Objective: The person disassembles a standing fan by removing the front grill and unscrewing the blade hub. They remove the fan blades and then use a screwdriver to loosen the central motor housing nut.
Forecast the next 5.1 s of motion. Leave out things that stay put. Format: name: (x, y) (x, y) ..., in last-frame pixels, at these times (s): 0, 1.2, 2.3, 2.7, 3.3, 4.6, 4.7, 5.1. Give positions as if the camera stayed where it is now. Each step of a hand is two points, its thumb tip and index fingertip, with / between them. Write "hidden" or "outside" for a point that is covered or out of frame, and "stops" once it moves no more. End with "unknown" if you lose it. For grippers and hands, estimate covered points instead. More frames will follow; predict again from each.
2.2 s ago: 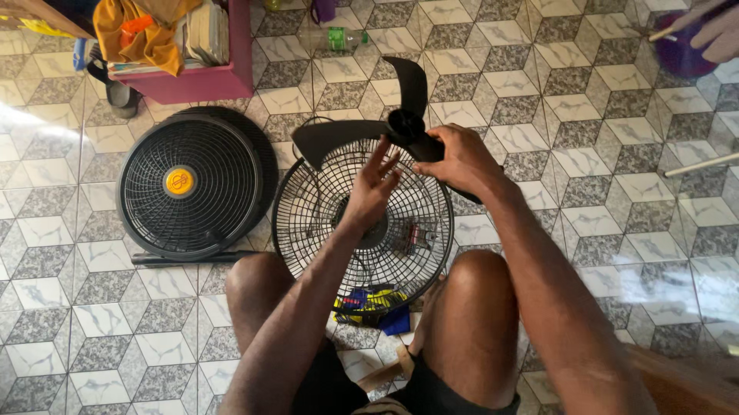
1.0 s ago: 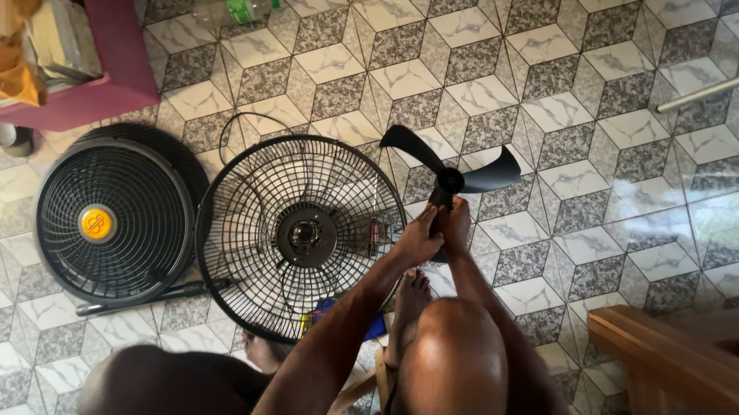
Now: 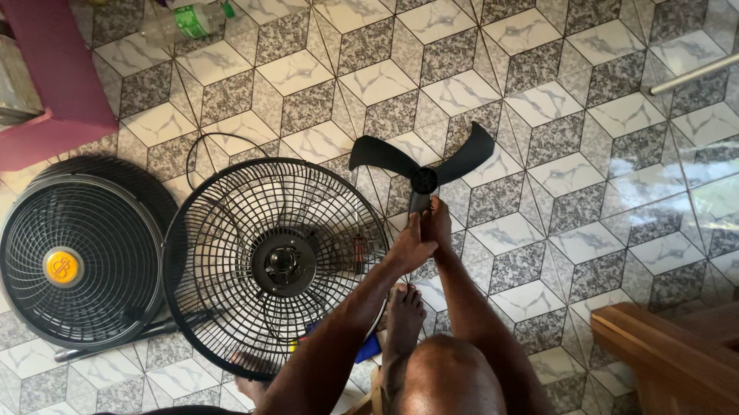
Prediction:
black rear fan grille with motor hub: (282, 263) (282, 263) (311, 230) (298, 224) (264, 217) (255, 228) (256, 225) (260, 215)
red-handled screwdriver: (359, 252) (359, 252) (359, 252) (359, 252) (359, 252) (381, 245) (379, 243) (382, 234)
left hand: (434, 247)/(411, 210) (316, 301)/(317, 278) (278, 322)/(285, 330) (256, 315)/(252, 319) (240, 318)/(223, 309) (286, 302)/(254, 284) (297, 302)/(268, 280) (313, 285)/(285, 268)
right hand: (425, 208)/(434, 195) (369, 249)/(365, 238) (396, 236)/(411, 240) (388, 238)/(405, 243) (359, 241)/(371, 238) (379, 253)/(383, 254) (375, 250)/(381, 249) (376, 244)/(376, 241)

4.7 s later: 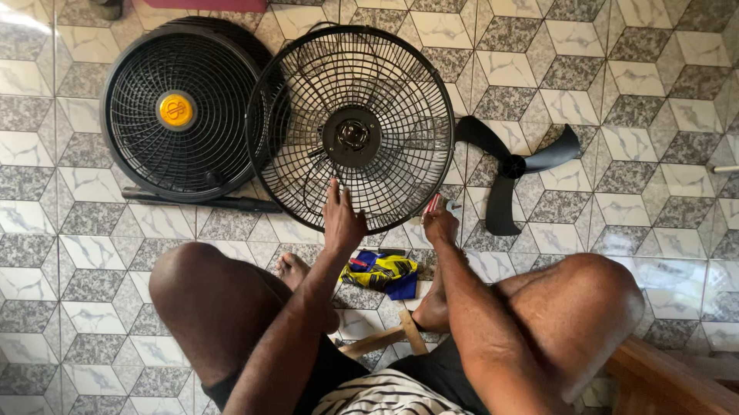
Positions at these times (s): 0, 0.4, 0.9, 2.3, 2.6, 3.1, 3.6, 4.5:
black rear fan grille with motor hub: (352, 135) (351, 132) (351, 131) (352, 131) (352, 131) (356, 137) (366, 150) (381, 185)
red-handled screwdriver: (433, 204) (437, 197) (436, 199) (396, 129) (360, 123) (355, 119) (366, 131) (376, 171)
left hand: (361, 214)/(343, 185) (373, 210)/(353, 185) (376, 211)/(357, 189) (330, 186)/(299, 164) (300, 174)/(257, 159) (301, 195)/(272, 190) (292, 192)/(271, 194) (294, 211)/(291, 203)
right hand: (425, 210)/(429, 211) (425, 206)/(426, 204) (424, 208)/(425, 202) (383, 145)/(400, 133) (348, 142)/(369, 143) (351, 132)/(362, 123) (366, 144)/(372, 135) (385, 184)/(388, 179)

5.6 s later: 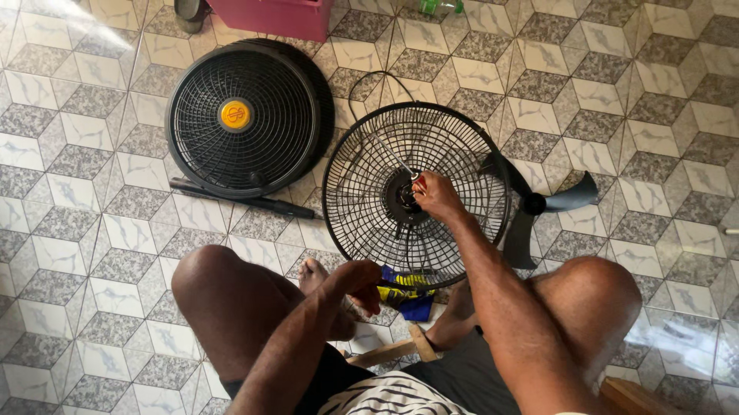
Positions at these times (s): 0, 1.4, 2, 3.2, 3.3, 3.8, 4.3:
red-handled screwdriver: (417, 182) (426, 174) (427, 177) (469, 135) (464, 134) (458, 137) (449, 155)
left hand: (378, 297)/(374, 305) (407, 154)/(411, 156) (396, 139)/(401, 142) (383, 145)/(388, 139) (381, 148)/(386, 143) (380, 148)/(388, 143) (369, 152)/(386, 143)
right hand: (417, 195)/(419, 189) (422, 183)/(431, 186) (415, 191)/(426, 185) (463, 144)/(467, 126) (459, 144)/(459, 127) (455, 148)/(453, 127) (452, 165)/(438, 147)

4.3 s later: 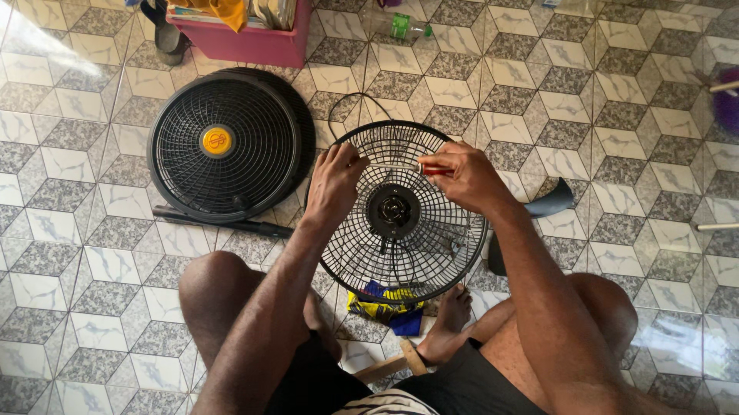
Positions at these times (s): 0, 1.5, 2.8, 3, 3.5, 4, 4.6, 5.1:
red-handled screwdriver: (428, 169) (427, 185) (478, 226) (466, 234) (421, 238) (424, 242) stops
left hand: (350, 169)/(366, 160) (361, 179)/(377, 174) (408, 206)/(412, 212) (397, 226)/(399, 220) (385, 249)/(387, 253) (382, 267)/(389, 257) stops
right hand: (432, 179)/(417, 162) (425, 195)/(430, 186) (483, 233)/(491, 223) (467, 238)/(475, 227) (415, 248)/(425, 235) (420, 250)/(428, 237) (418, 253)/(423, 242) (421, 252)/(422, 241)

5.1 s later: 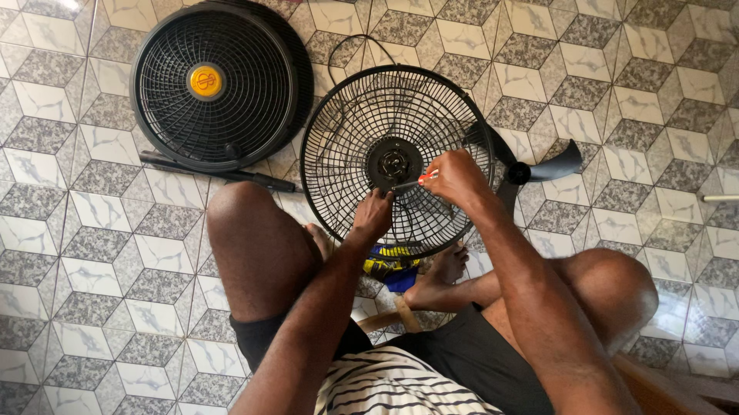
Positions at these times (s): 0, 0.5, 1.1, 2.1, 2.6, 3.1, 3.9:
red-handled screwdriver: (424, 179) (422, 179) (423, 179) (423, 182) (419, 187) (407, 190) (397, 180)
left hand: (382, 206)/(391, 192) (379, 210)/(390, 193) (378, 209)/(391, 195) (387, 192)/(393, 188) (389, 191)/(393, 184) (390, 191)/(394, 188) (398, 190)/(400, 183)
right hand: (427, 184)/(429, 173) (424, 183)/(427, 174) (423, 183)/(427, 174) (424, 187)/(428, 180) (422, 187)/(428, 184) (412, 188)/(420, 193) (392, 181)/(414, 179)

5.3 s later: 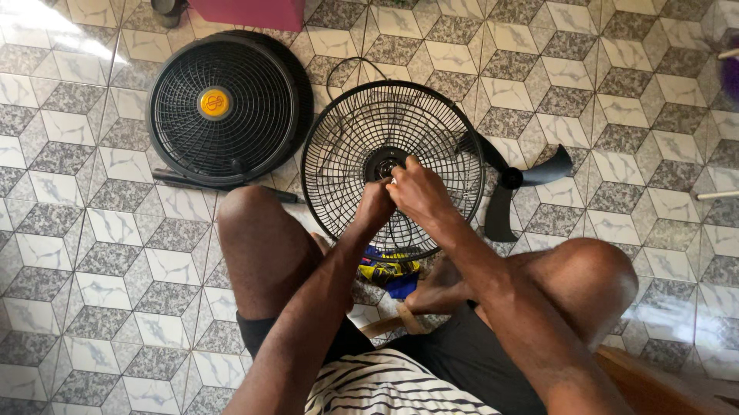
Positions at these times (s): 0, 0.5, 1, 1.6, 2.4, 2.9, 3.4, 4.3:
left hand: (395, 190)/(397, 190) (398, 193)/(397, 189) (401, 194)/(400, 188) (404, 195)/(403, 196) (407, 192)/(405, 188) (403, 194)/(405, 196) (408, 196)/(407, 195) (411, 200)/(412, 200)
right hand: (388, 188)/(399, 174) (393, 192)/(391, 178) (397, 191)/(398, 186) (392, 188)/(397, 180) (399, 185)/(399, 186) (397, 185)/(399, 189) (394, 183)/(404, 189) (402, 186)/(412, 190)

